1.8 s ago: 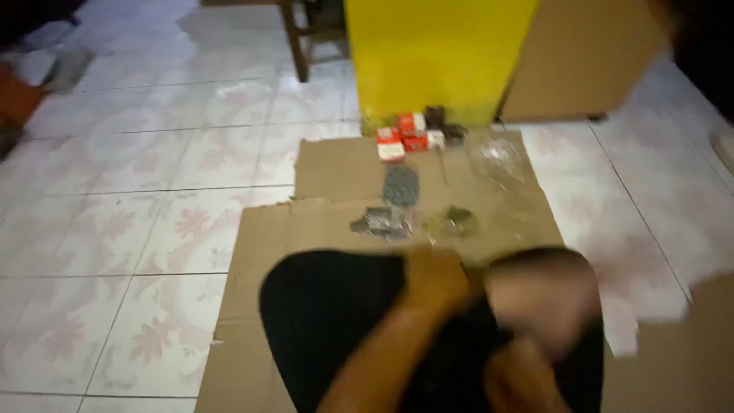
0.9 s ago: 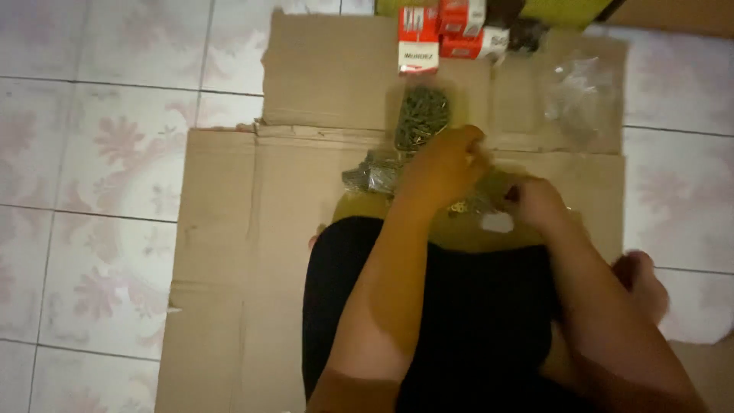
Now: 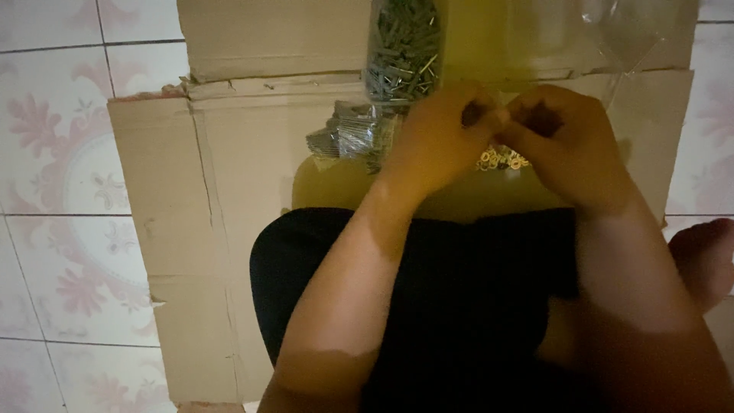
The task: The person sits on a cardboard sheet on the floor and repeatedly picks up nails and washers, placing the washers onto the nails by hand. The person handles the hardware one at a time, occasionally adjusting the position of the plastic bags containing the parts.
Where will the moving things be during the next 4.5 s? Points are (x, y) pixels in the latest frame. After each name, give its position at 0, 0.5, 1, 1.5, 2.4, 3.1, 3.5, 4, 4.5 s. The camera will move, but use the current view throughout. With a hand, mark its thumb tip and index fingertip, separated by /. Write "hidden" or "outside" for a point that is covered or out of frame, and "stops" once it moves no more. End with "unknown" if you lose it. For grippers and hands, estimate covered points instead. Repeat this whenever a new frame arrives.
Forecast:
small clear bag of nails: (474, 117) (456, 105) (433, 87) (490, 143) (480, 173) (480, 193) (403, 165) (326, 136) hidden
left hand: (497, 114)/(490, 125) (428, 93)/(425, 96) (416, 66)/(427, 75) (494, 121)/(510, 73) (489, 162)/(499, 142) (498, 169)/(480, 182) (402, 111)/(412, 116) (293, 113)/(298, 128) (367, 109)/(367, 85)
right hand: (494, 123)/(505, 125) (486, 128)/(489, 122) (497, 120)/(503, 118) (570, 86)/(609, 67) (513, 141)/(513, 123) (514, 173)/(503, 158) (550, 116)/(547, 94) (534, 127)/(530, 103) (557, 131)/(569, 108)

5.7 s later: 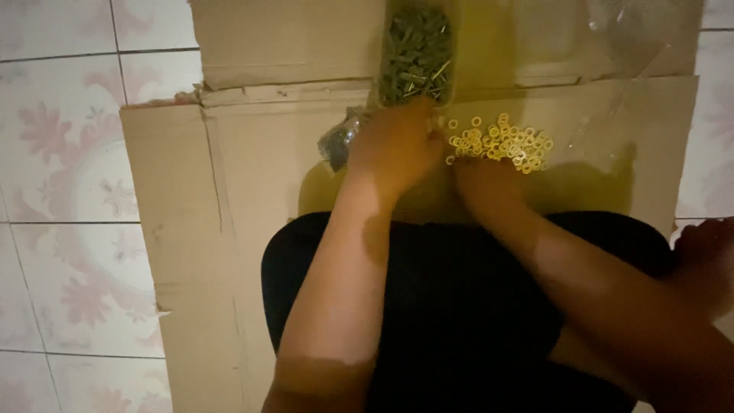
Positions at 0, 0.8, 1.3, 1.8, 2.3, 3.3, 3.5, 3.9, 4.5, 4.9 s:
clear bag with brass washers: (500, 145) (500, 145) (500, 145) (500, 145) (508, 159) (505, 153) (497, 156) (491, 147) (495, 146) (496, 153)
small clear zip bag: hidden (446, 146) (447, 148) (448, 147) (484, 137) (495, 150) (460, 138) (440, 114) (477, 113) (479, 130)
left hand: (439, 136)/(429, 123) (455, 142)/(431, 138) (464, 135)/(423, 122) (459, 138)/(433, 123) (486, 162)/(497, 114) (497, 154)/(492, 133) (462, 137)/(467, 112) (443, 93)/(447, 71) (476, 109)/(480, 89) (481, 132)/(486, 105)
right hand: (469, 169)/(469, 173) (486, 133)/(487, 134) (665, 104)/(684, 90) (548, 140)/(567, 136) (558, 150)/(544, 144) (552, 162)/(556, 140) (535, 161)/(539, 133) (556, 136)/(562, 108) (547, 134)/(556, 122) (530, 136)/(550, 135)

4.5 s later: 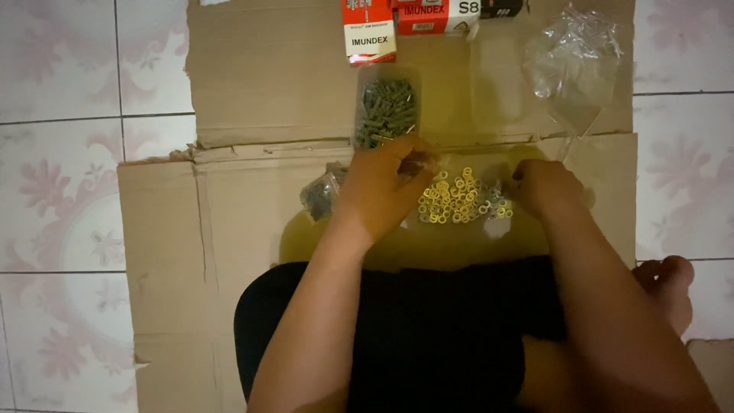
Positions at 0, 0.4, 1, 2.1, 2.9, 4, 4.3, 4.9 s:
small clear zip bag: (434, 174) (439, 188) (451, 191) (442, 191) (433, 192) (461, 197) (460, 197) (457, 189)
left hand: (432, 172)/(436, 154) (441, 190)/(445, 166) (447, 192)/(451, 179) (438, 190)/(444, 185) (429, 192)/(435, 181) (453, 199)/(453, 177) (451, 195)/(450, 178) (451, 187)/(451, 171)
right hand: (511, 187)/(519, 176) (495, 189)/(515, 187) (491, 189)/(506, 192) (498, 188)/(510, 193) (501, 176)/(504, 184) (478, 182)/(478, 167) (480, 184)/(476, 175) (483, 177)/(481, 169)

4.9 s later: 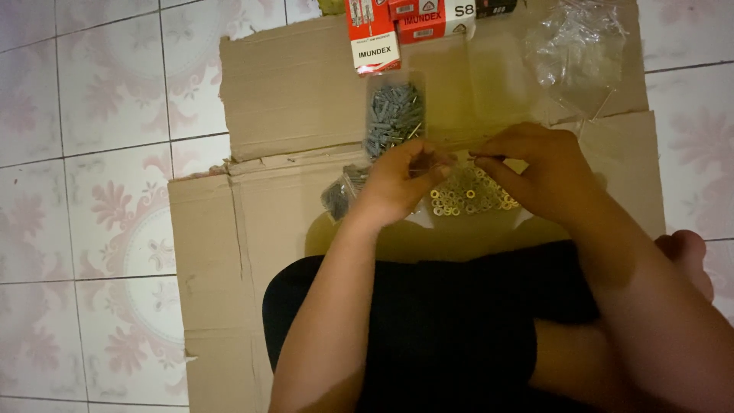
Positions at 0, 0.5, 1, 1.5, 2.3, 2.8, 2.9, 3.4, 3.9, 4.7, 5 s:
small clear zip bag: (456, 174) (453, 171) (447, 175) (449, 171) (441, 162) (441, 162) (441, 160) (445, 169) (453, 177) (457, 186) (466, 181)
left hand: (450, 172)/(450, 158) (446, 170)/(444, 155) (445, 177)/(445, 159) (439, 164)/(441, 152) (438, 156)/(445, 139) (444, 159)/(443, 142) (441, 157)/(444, 138) (436, 163)/(437, 148) (449, 185)/(447, 172) (456, 183)/(465, 181) (462, 176)/(469, 161)
right hand: (479, 159)/(476, 152) (474, 162)/(472, 155) (471, 167)/(469, 164) (475, 174)/(474, 147) (492, 196)/(502, 179) (499, 176)/(498, 176) (496, 174)/(497, 176) (483, 129)/(495, 110) (481, 173)/(478, 161) (473, 190)/(471, 184) (481, 180)/(481, 169)

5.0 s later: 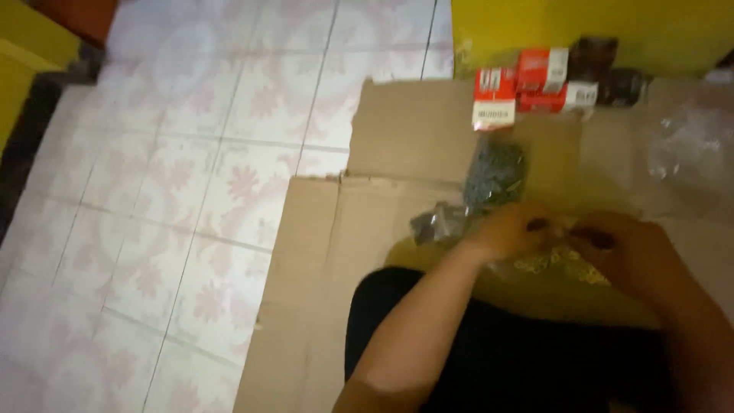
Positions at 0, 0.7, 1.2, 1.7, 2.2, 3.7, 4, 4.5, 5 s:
small clear zip bag: (555, 241) (546, 239) (549, 238) (556, 241) (553, 223) (541, 226) stops
left hand: (554, 234)/(562, 224) (549, 236)/(553, 225) (552, 235)/(559, 223) (557, 243)/(565, 233) (552, 224)/(549, 216) (543, 221)/(548, 211) (538, 227)/(544, 216) (540, 227)/(543, 219) (538, 222)/(535, 206)
right hand: (570, 244)/(571, 234) (564, 246)/(561, 234) (558, 249)/(553, 237) (569, 247)/(568, 228) (578, 257)/(595, 231) (575, 253)/(581, 256) (561, 254)/(572, 247) (580, 252)/(581, 250) (579, 214)/(585, 207)

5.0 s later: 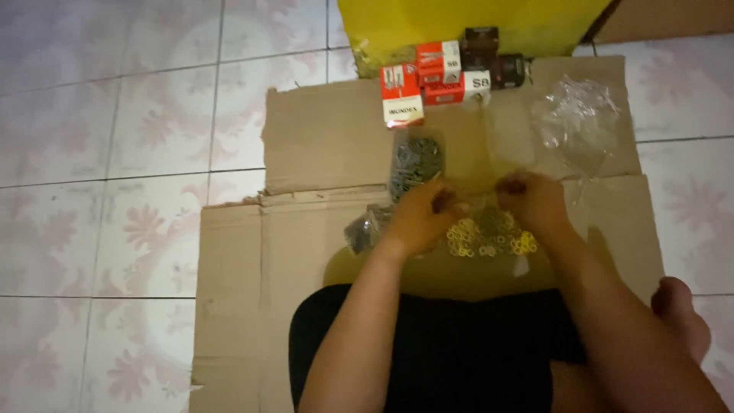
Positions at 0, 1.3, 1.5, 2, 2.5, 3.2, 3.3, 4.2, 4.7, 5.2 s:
small clear zip bag: (467, 213) (487, 220) (486, 219) (485, 221) (483, 217) (483, 216) (484, 216) (483, 218) (474, 216) (471, 213)
left hand: (462, 210)/(457, 195) (479, 219)/(480, 212) (478, 219)/(479, 209) (480, 218)/(480, 208) (478, 216)/(478, 207) (478, 216)/(479, 207) (478, 216)/(477, 206) (476, 215)/(476, 207) (472, 213)/(471, 200) (470, 210)/(468, 200)
right hand: (497, 192)/(501, 185) (505, 205)/(506, 194) (502, 208)/(505, 199) (499, 216)/(501, 204) (507, 206)/(500, 195) (500, 209)/(499, 188) (501, 200)/(501, 185) (493, 214)/(495, 192) (517, 220)/(515, 206) (515, 224)/(522, 225)

